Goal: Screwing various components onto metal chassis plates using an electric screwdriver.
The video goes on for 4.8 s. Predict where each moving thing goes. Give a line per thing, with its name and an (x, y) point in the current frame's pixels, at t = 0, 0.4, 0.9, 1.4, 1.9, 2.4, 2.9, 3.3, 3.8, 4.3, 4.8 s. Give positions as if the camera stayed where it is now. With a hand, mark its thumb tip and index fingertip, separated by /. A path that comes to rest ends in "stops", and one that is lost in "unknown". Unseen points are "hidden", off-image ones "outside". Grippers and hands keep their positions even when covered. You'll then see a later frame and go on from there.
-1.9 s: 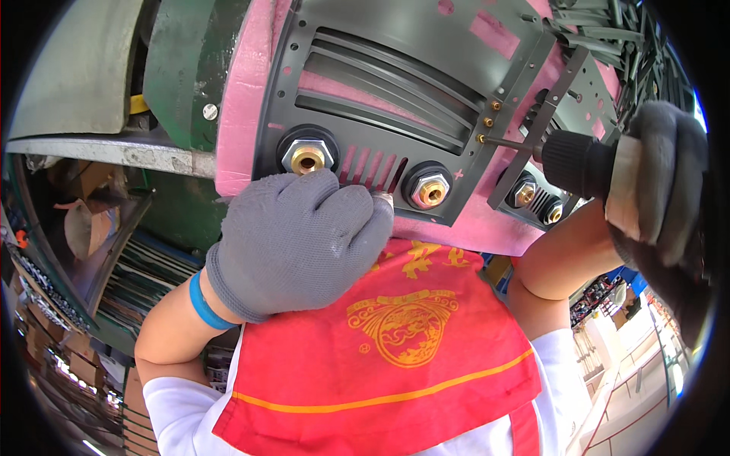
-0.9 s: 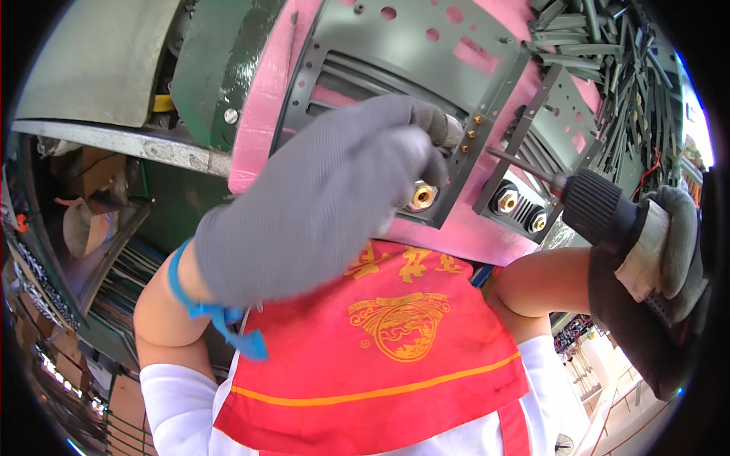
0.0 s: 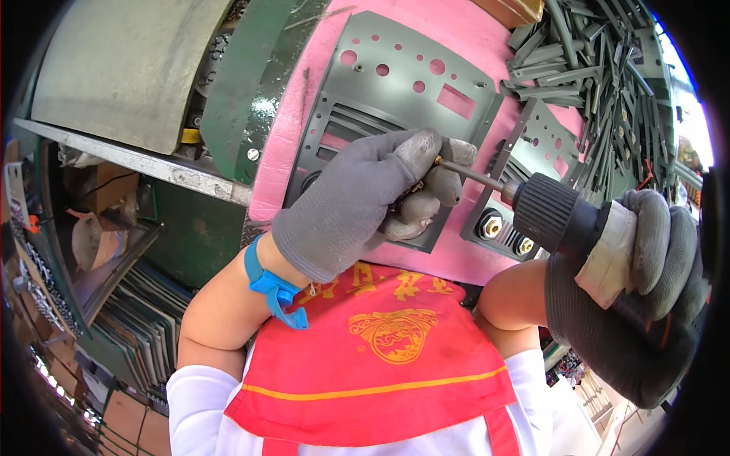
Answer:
black electric screwdriver: (582, 231) (571, 250) (531, 218) (513, 236) (582, 234) (591, 221) (585, 234) (570, 219) (524, 160) (468, 159) (387, 158)
gray vented metal chassis plate: (390, 123) (390, 123) (392, 132) (393, 140) (396, 122) (396, 122) (396, 122) (401, 143) (441, 141) (437, 130) (421, 132)
handful of brass screws: (411, 192) hidden hidden hidden hidden (396, 190) hidden hidden hidden hidden hidden
small brass screw: (437, 161) (437, 181) (445, 196) (439, 206) (441, 208) (441, 208) (441, 208) (441, 208) hidden hidden hidden
small brass screw: hidden hidden hidden hidden hidden hidden (435, 162) (425, 157) (389, 134) (353, 147) hidden
left hand: (424, 130)/(463, 162) (395, 162)/(416, 190) (344, 248)/(360, 228) (338, 258)/(359, 235) (422, 150)/(443, 150) (420, 101)/(456, 150) (435, 131)/(453, 158) (313, 188)/(306, 126) (372, 171)/(377, 119) (373, 165)/(369, 131) (367, 166)/(368, 138)
right hand: (672, 368)/(675, 320) (646, 369)/(648, 335) (623, 371)/(633, 307) (526, 400)/(550, 338) (607, 406)/(629, 359) (620, 414)/(640, 359) (630, 397)/(641, 348) (643, 368)/(644, 326) (669, 290)/(671, 246) (612, 237)/(616, 186) (499, 316)/(542, 184)

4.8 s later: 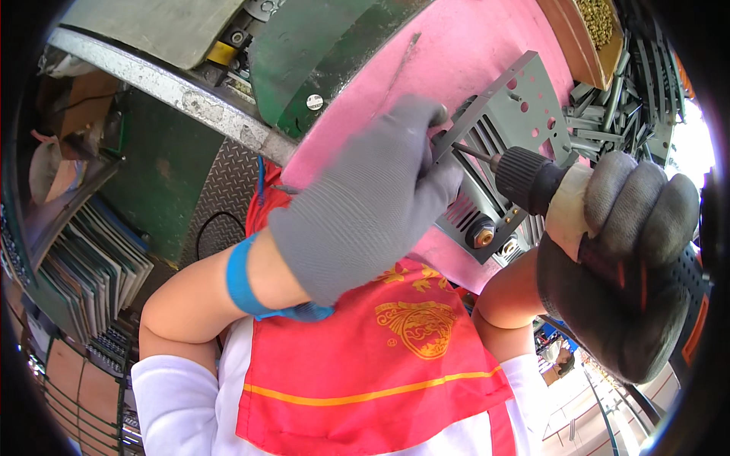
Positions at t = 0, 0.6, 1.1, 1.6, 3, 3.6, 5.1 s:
black electric screwdriver: (550, 190) (624, 235) (615, 225) (611, 229) (569, 174) (587, 206) (605, 193)
gray vented metal chassis plate: (500, 146) (518, 153) (518, 153) (518, 153) (502, 156) stops
left hand: (439, 159)/(442, 129) (483, 105)/(482, 144) (472, 60)/(475, 134) (471, 60)/(498, 126) (442, 151)/(443, 116) (436, 86)/(455, 105) (451, 155)/(461, 100)

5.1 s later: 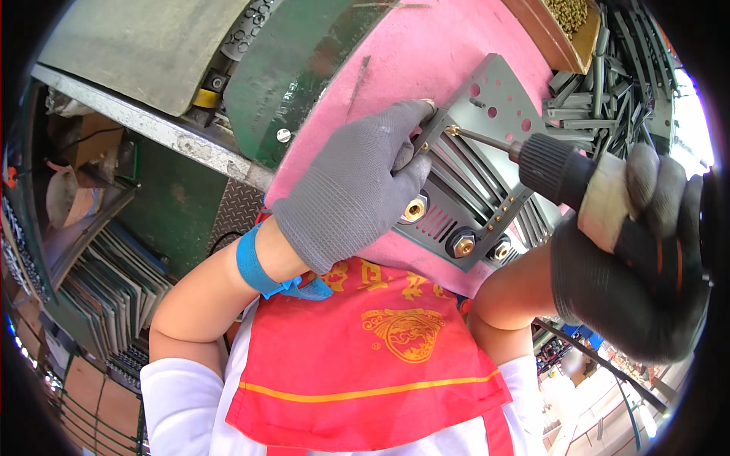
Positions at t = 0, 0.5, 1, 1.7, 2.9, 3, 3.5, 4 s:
black electric screwdriver: (577, 182) (544, 163) (500, 156) (596, 204) (535, 136) (528, 135) (617, 230) (585, 265)
gray vented metal chassis plate: (477, 160) (475, 160) (474, 162) (472, 163) (476, 159) (477, 160) (437, 131) (403, 105)
small brass screw: (453, 130) (434, 132) hidden hidden hidden hidden hidden hidden
small brass screw: hidden hidden hidden (429, 118) (445, 121) (444, 125) (382, 75) hidden
left hand: (421, 166)/(427, 111) (418, 153)/(420, 117) (411, 152)/(419, 120) (414, 68)/(454, 120) (425, 157)/(429, 114) (427, 157)/(432, 115) (358, 108)/(351, 69) (507, 179)/(518, 175)
right hand: (667, 315)/(699, 269) (669, 279)/(680, 231) (662, 243)/(627, 188) (678, 347)/(692, 306) (699, 205)/(638, 110) (692, 182)/(624, 107) (661, 298)/(654, 267) (618, 283)/(613, 262)

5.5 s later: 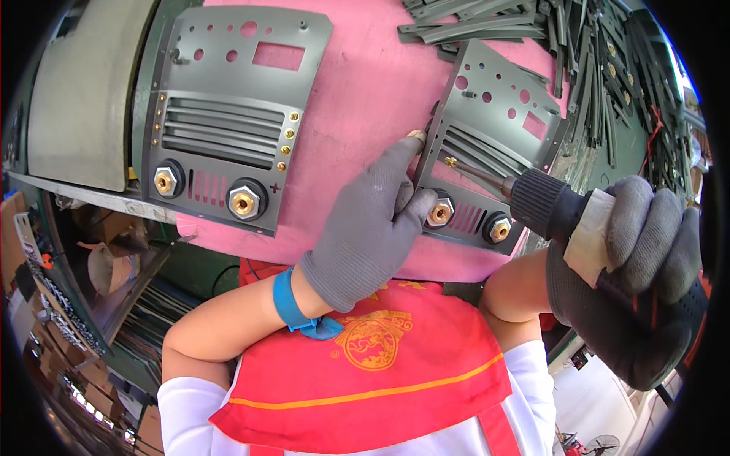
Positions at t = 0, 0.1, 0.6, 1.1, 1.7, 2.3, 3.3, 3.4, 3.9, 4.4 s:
black electric screwdriver: (570, 217) (566, 211) (558, 202) (495, 197) (544, 222) (574, 230) (580, 186) (579, 183) (549, 177) (495, 162)
small brass screw: (451, 162) (447, 155) (442, 164) (408, 176) hidden hidden hidden hidden hidden hidden
small brass screw: hidden hidden hidden hidden hidden (412, 162) (461, 139) (460, 139) (444, 151) hidden
left hand: (419, 201)/(414, 143) (418, 198)/(416, 136) (424, 189)/(425, 150) (427, 185)/(425, 152) (392, 137)/(418, 137) (407, 124)/(451, 138) (432, 183)/(436, 119) (429, 181)/(438, 123) (430, 174)/(437, 135) (408, 165)/(418, 135)
right hand: (640, 371)/(642, 321) (641, 360)/(641, 315) (634, 373)/(636, 337) (614, 337)/(603, 297) (635, 333)/(634, 265) (643, 385)/(658, 329) (667, 301)/(666, 265) (667, 288)/(665, 253) (658, 278)/(651, 240) (652, 234)/(626, 190)

